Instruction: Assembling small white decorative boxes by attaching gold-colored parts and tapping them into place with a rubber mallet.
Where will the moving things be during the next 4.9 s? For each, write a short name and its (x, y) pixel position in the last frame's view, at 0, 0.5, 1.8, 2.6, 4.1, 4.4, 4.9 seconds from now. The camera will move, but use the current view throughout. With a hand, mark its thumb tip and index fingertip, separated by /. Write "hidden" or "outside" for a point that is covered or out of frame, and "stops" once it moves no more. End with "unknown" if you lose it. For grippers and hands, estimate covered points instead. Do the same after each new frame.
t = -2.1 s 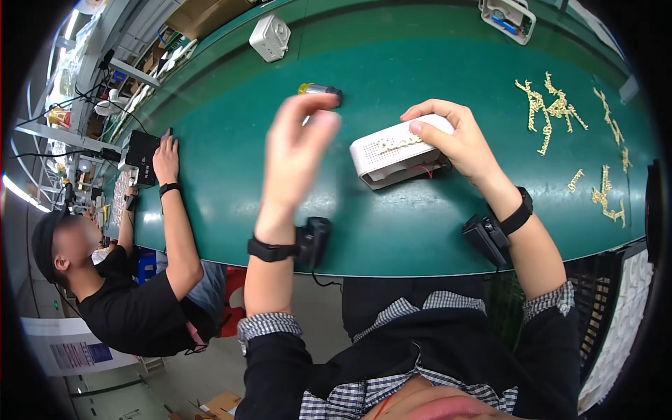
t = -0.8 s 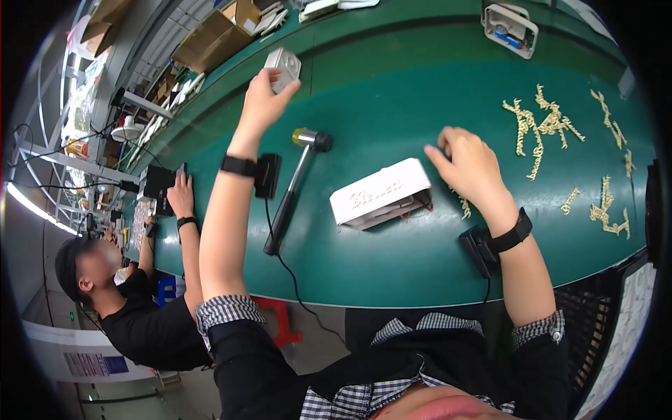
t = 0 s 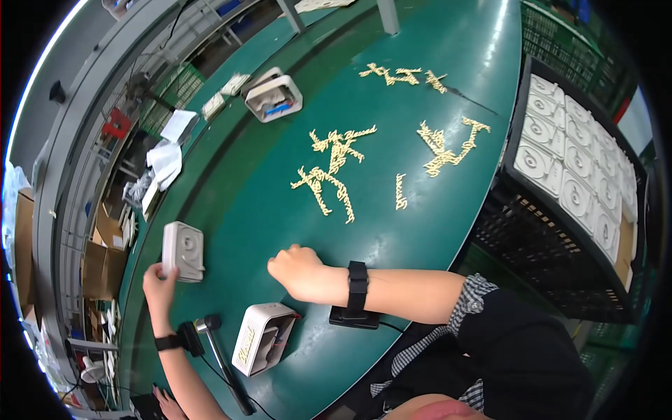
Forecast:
white speaker box shell: (184, 252) (223, 281) (227, 306) (227, 306) (236, 313) stops
gold "Blessed" lettering piece: (320, 293) (320, 293) (232, 323) (192, 338) (213, 315) (212, 325) (208, 329)
left hand: (174, 269)/(161, 269) (211, 282)/(199, 257) (228, 337)/(216, 310) (201, 333)/(195, 321) (218, 324)/(217, 318) (218, 324)/(215, 317) (212, 329)/(209, 316)
right hand: (295, 278)/(287, 273) (287, 260)/(280, 254) (246, 297)/(246, 296) (252, 309)/(230, 275) (251, 303)/(235, 292) stops

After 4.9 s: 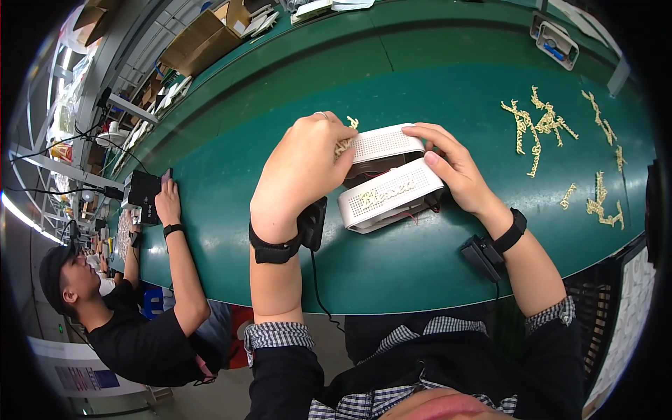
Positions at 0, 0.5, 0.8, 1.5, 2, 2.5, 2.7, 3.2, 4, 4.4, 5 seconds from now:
white speaker box shell: (392, 195) (390, 196) (386, 198) (378, 202) (386, 199) (380, 211) stops
white speaker box shell: (382, 152) (387, 150) (382, 149) (370, 148) (369, 149) (385, 153) (374, 151) (389, 131) (385, 134) stops
rubber mallet with yellow tip: (292, 176) (292, 176) (292, 176) (292, 176) (292, 176) (292, 176) (292, 176) (292, 176) (285, 156) (286, 158) (235, 167)
gold "Blessed" lettering piece: (345, 141) (375, 142) (378, 144) (365, 146) (367, 143) (375, 143) (365, 143) (387, 116) (381, 119) (385, 115) (378, 120)
gold "Blessed" lettering piece: (387, 193) (387, 193) (384, 194) (376, 196) (383, 191) (378, 208) stops
left hand: (342, 146)/(350, 131) (356, 150)/(377, 140) (358, 151)/(375, 145) (347, 174)/(360, 155) (307, 174)/(323, 133) (337, 181)/(351, 143) (330, 181)/(341, 138) (282, 229)/(263, 226) (274, 233)/(283, 245) (278, 235)/(290, 253) (277, 254)/(292, 256)

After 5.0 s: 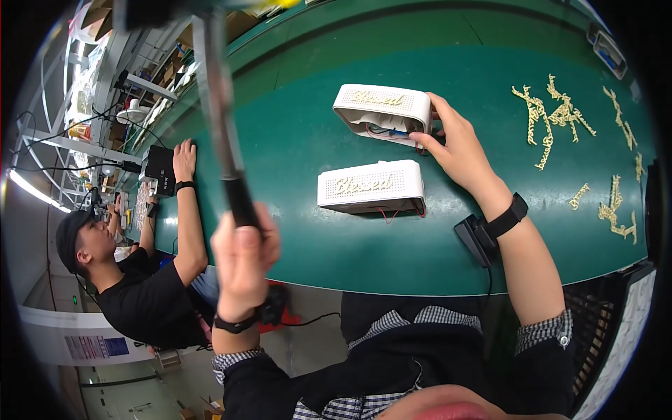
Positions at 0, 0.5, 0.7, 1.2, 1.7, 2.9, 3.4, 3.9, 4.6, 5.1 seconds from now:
white speaker box shell: (371, 188) (371, 188) (371, 188) (371, 188) (365, 185) (364, 180) (361, 178) (363, 180) (379, 134) (416, 107)
white speaker box shell: (382, 113) (382, 115) (380, 115) (380, 118) (373, 116) (375, 116) (373, 116) (376, 114) (390, 93) (422, 71)
rubber mallet with yellow tip: (226, 142) (297, 139) (262, 126) (182, 180) (161, 246) (151, 229) (225, 244) (274, 227) (297, 200) (299, 212)
gold "Blessed" lettering piece: (377, 98) (376, 101) (373, 101) (372, 105) (368, 102) (371, 101) (368, 102) (371, 103) (389, 87) hidden
gold "Blessed" lettering piece: (362, 185) (362, 185) (362, 185) (362, 185) (357, 181) (356, 178) (353, 176) (350, 178) (369, 135) hidden
left hand: (255, 221)/(275, 225) (273, 210)/(288, 219) (260, 197)/(271, 212) (192, 259)/(215, 262) (232, 320)/(245, 313) (229, 300)/(251, 299) (254, 306)/(263, 303) (257, 293)/(271, 299) (278, 238)/(272, 225) (464, 260)/(467, 249)
right hand: (416, 134)/(425, 95) (413, 137)/(421, 96) (413, 138)/(422, 98) (412, 175)/(419, 121) (394, 199)/(414, 166) (391, 194)/(411, 162) (389, 193)/(409, 161) (391, 193)/(408, 159) (403, 156)/(420, 126) (432, 122)/(473, 63)

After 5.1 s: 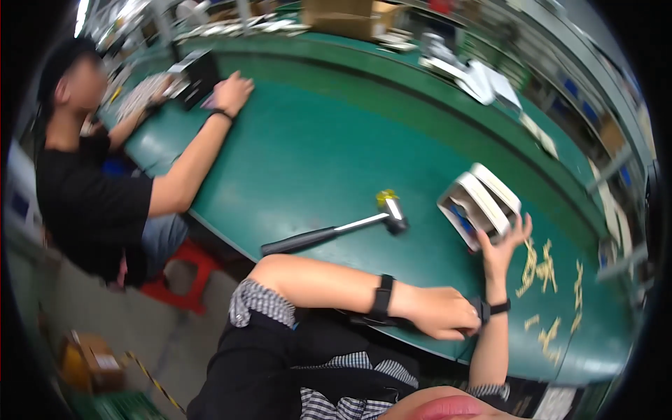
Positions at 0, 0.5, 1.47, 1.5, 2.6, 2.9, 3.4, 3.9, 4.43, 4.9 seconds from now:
white speaker box shell: (472, 211) (480, 202) (468, 127) (472, 128) (504, 140) stops
white speaker box shell: (496, 193) (498, 179) (481, 114) (484, 116) (519, 144) stops
left hand: (458, 330)/(463, 324) (482, 264)/(481, 273) (477, 270)/(474, 283) (479, 270)/(476, 282) (461, 256)/(464, 268) (457, 258)/(460, 269) (452, 256)/(457, 268) (450, 267)/(456, 280) (451, 265)/(456, 277) (452, 261)/(456, 273)
right hand: (478, 228)/(524, 210) (503, 205)/(515, 181) (486, 121)/(495, 116) (490, 122)/(498, 117) (538, 271)/(548, 264) (605, 246)/(613, 240) unknown

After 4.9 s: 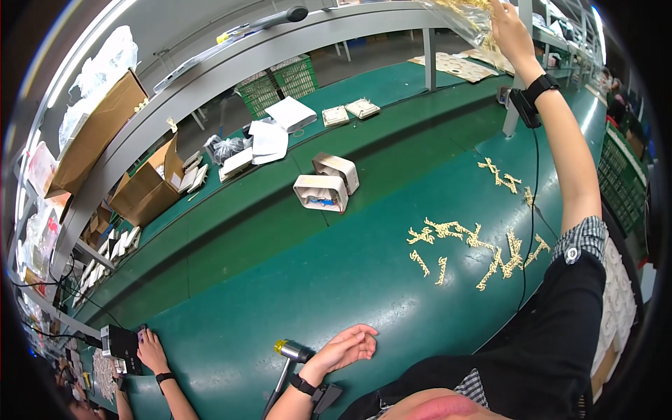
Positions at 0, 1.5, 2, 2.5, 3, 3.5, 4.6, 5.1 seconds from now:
right hand: (497, 16)/(493, 2) (535, 164)/(541, 157) (558, 235)/(560, 232) (556, 270)/(558, 268) (551, 270)/(558, 266) (558, 271)/(558, 267) (555, 252)/(556, 238) (567, 247)/(562, 246)

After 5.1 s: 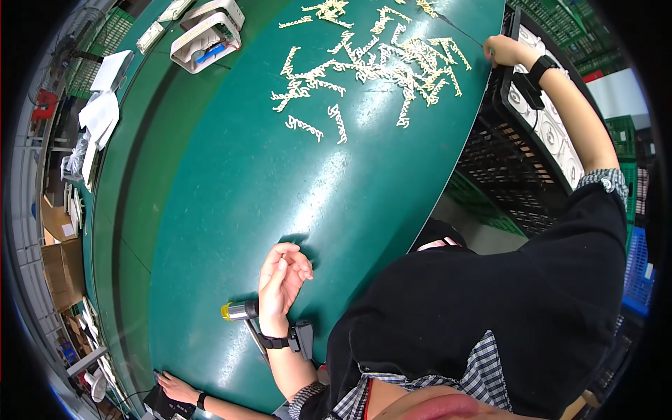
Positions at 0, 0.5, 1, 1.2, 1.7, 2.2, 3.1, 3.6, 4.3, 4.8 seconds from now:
black crate of white parts: (525, 121) (525, 121) (535, 130) (545, 129) (554, 106) (559, 123) (562, 118) (560, 121) stops
right hand: (499, 56)/(491, 55) (501, 64)/(490, 60) (506, 59)/(518, 48) (492, 74)/(499, 73) (488, 68)/(493, 71) (489, 60)/(496, 69) (508, 66)/(506, 60) (487, 57)/(495, 64) stops

